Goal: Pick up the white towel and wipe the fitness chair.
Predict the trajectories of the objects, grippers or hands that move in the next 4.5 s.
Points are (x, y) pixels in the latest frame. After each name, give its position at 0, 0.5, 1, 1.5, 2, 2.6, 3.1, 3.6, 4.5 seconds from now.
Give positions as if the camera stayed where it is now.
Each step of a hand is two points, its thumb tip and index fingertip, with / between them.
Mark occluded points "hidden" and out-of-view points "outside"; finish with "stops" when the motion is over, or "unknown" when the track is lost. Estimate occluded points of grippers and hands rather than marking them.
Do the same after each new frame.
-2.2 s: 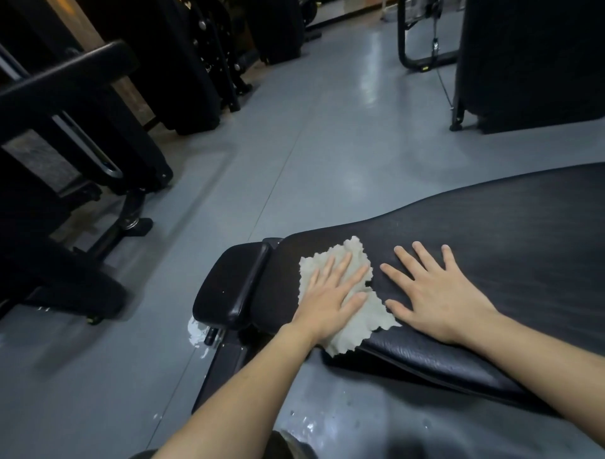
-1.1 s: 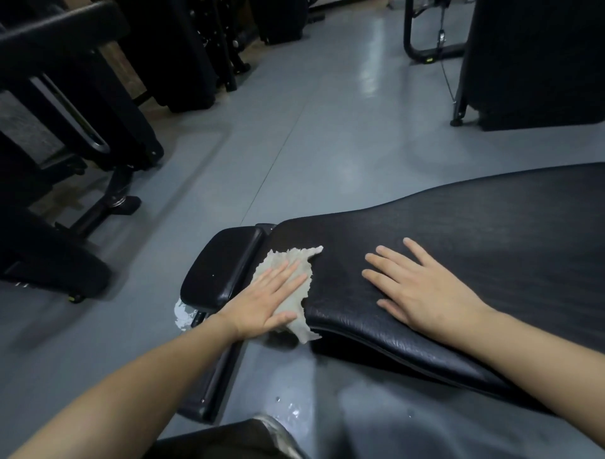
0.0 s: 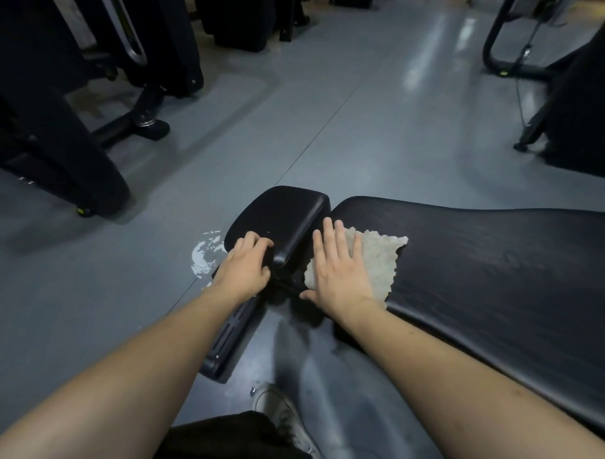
white towel with scalloped edges: (359, 267) (351, 266) (336, 262) (433, 295) (435, 292) (435, 300) (598, 383) outside (542, 360)
left hand: (263, 266)/(270, 243) (264, 268)/(269, 245) (266, 266)/(270, 242) (308, 283)/(309, 252) (312, 290)/(311, 249) (335, 299)/(346, 256) (439, 343)/(455, 294) (485, 361)/(499, 299) (484, 362)/(493, 298)
right hand: (298, 291)/(322, 228) (317, 294)/(335, 234) (307, 287)/(323, 233) (397, 328)/(419, 260) (395, 318)/(413, 260) (410, 324)/(413, 267) (558, 431)/(569, 342) outside (503, 404)/(524, 323)

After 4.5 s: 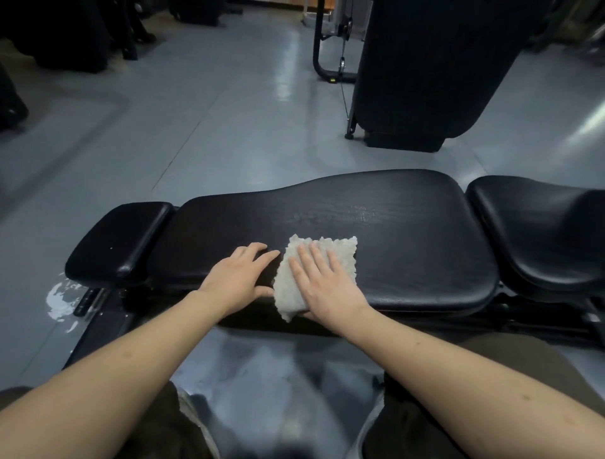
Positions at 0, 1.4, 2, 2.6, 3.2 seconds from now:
white towel with scalloped edges: (313, 274) (355, 275) (419, 282) (454, 275) (440, 256)
left hand: (277, 288)/(277, 244) (314, 305)/(327, 251) (350, 317)/(373, 251) (353, 318)/(375, 251) (354, 315)/(376, 253)
right hand: (299, 312)/(298, 254) (329, 316)/(337, 251) (400, 335)/(405, 259) (448, 266)/(467, 233) (425, 237)/(467, 212)

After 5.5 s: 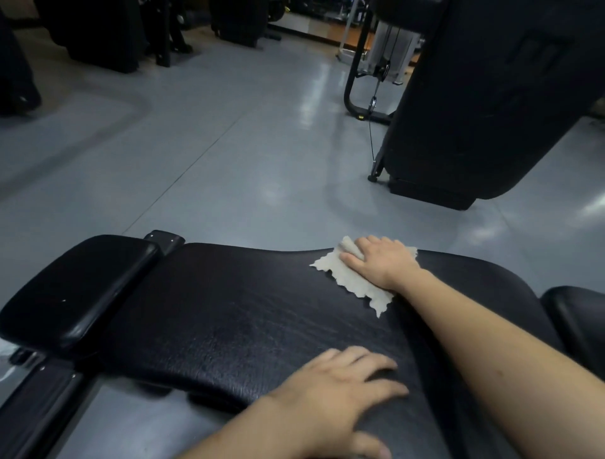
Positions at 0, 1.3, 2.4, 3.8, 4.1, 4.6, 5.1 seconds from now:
white towel with scalloped edges: (364, 273) (243, 272) (161, 337) (104, 311) (83, 299) (80, 294) (110, 261)
left hand: (387, 448)/(417, 385) (191, 340)/(182, 307) (117, 338)/(119, 327) (84, 272)/(74, 269) (58, 270)/(41, 266) (98, 280)/(76, 264) (139, 246)/(119, 233)
right hand: (342, 253)/(359, 252) (222, 251)/(250, 254) (118, 356)/(110, 318) (200, 300)/(207, 267) (155, 298)/(172, 266) (162, 298)/(174, 265) (164, 303)/(182, 278)

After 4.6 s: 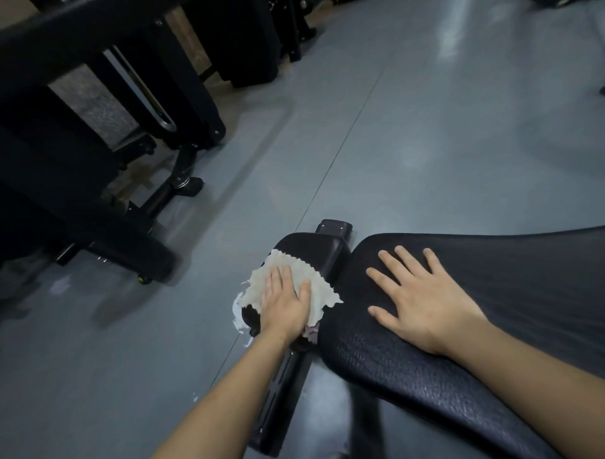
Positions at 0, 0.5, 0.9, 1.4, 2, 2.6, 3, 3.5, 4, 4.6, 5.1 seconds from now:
white towel with scalloped edges: (291, 292) (305, 259) (315, 262) (277, 312) (286, 274) (318, 257) (318, 248) (295, 292) (276, 321) (259, 306) (273, 273)
left hand: (303, 279)/(283, 264) (327, 243)/(307, 232) (335, 267)/(350, 245) (304, 311)/(282, 283) (300, 261)/(288, 245) (353, 250)/(354, 236) (354, 240)/(349, 230) (320, 304)/(313, 267) (285, 317)/(278, 295) (260, 290)/(252, 289) (275, 256)/(272, 264)
right hand: (371, 304)/(370, 264) (371, 307)/(377, 275) (369, 305)/(369, 265) stops

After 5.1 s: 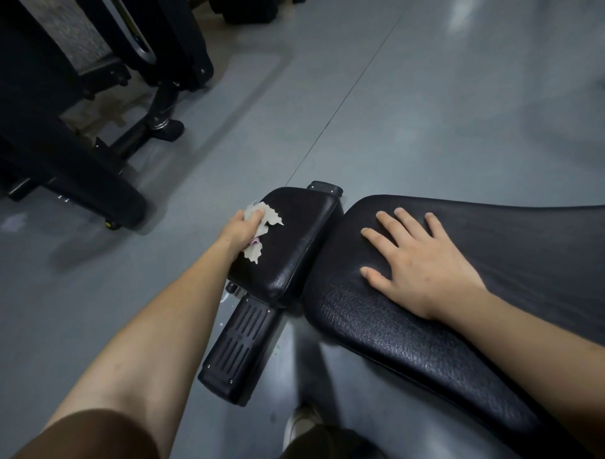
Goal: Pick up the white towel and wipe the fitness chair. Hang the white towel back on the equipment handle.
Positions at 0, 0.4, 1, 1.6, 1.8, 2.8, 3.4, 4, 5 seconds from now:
white towel with scalloped edges: (257, 227) (284, 205) (317, 205) (313, 213) (315, 206) (275, 271) (449, 442) hidden hidden
left hand: (262, 208)/(257, 218) (293, 189)/(277, 184) (344, 208)/(340, 198) (333, 220)/(339, 193) (340, 200)/(337, 190) (295, 250)/(290, 246) (499, 386)/(485, 376) unknown
right hand: (364, 265)/(367, 227) (365, 266)/(369, 231) (364, 265)/(368, 229) (365, 266)/(367, 227) (365, 265)/(367, 228) (367, 268)/(370, 230) outside/(443, 361) unknown

